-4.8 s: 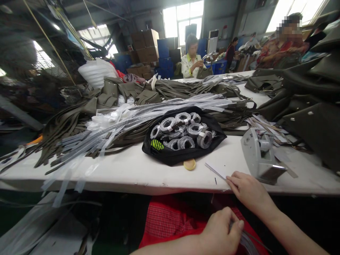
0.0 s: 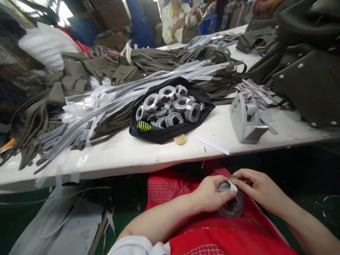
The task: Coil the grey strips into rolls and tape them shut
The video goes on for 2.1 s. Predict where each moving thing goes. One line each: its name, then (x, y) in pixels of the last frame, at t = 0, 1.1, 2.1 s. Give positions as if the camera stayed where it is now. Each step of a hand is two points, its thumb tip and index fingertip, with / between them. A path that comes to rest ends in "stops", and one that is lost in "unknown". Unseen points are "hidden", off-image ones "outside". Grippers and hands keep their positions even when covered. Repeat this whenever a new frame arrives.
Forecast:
coil of grey strip: (231, 201) (217, 173) (218, 173)
white paper strip with brown back: (233, 186) (226, 172) (228, 168)
left hand: (237, 195)/(235, 192) (228, 167)/(224, 166) (226, 163)/(223, 161)
right hand: (232, 180)/(231, 184) (261, 154)/(255, 147) (243, 167)/(239, 174)

